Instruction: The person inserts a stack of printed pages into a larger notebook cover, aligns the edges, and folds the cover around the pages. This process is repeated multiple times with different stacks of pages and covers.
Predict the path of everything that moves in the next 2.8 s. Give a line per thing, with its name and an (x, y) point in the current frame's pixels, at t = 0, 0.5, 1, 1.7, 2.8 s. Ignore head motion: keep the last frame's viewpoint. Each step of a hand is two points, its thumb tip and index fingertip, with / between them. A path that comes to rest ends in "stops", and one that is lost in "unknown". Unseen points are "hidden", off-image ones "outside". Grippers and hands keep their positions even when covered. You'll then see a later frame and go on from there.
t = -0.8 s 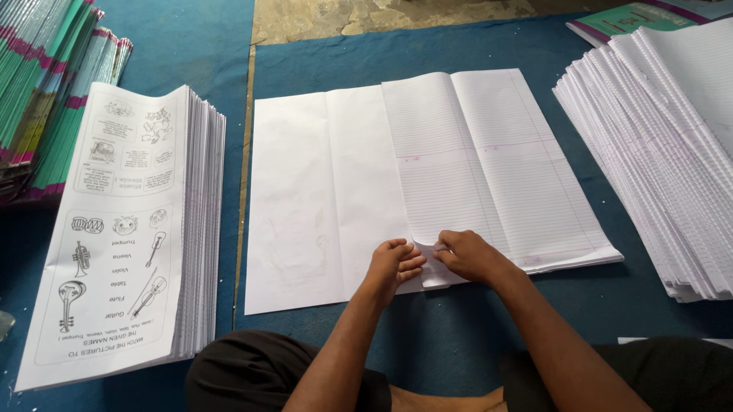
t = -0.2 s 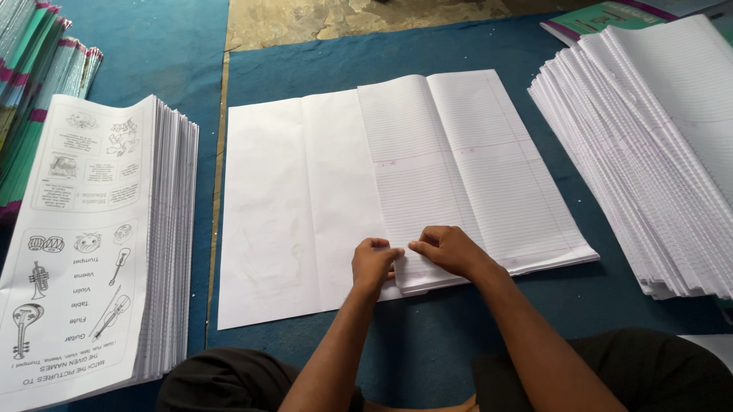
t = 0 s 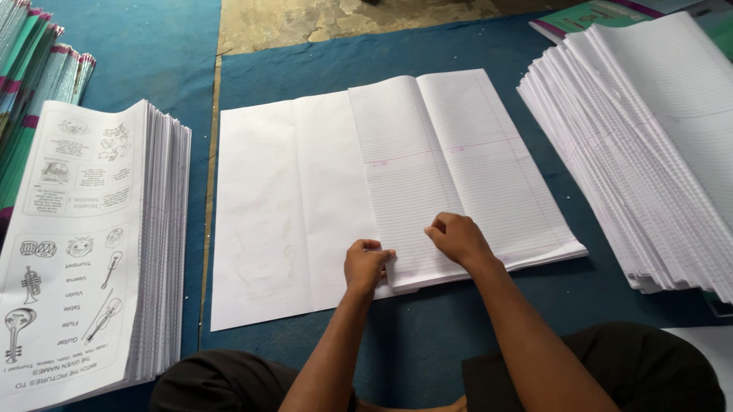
folded bundle of ruled pages: (681, 117) (681, 117) (681, 117) (681, 117) outside
right hand: (426, 230)/(434, 233) (436, 225)/(445, 228) (519, 170)/(529, 176) (651, 153)/(684, 156) (657, 181)/(688, 152)

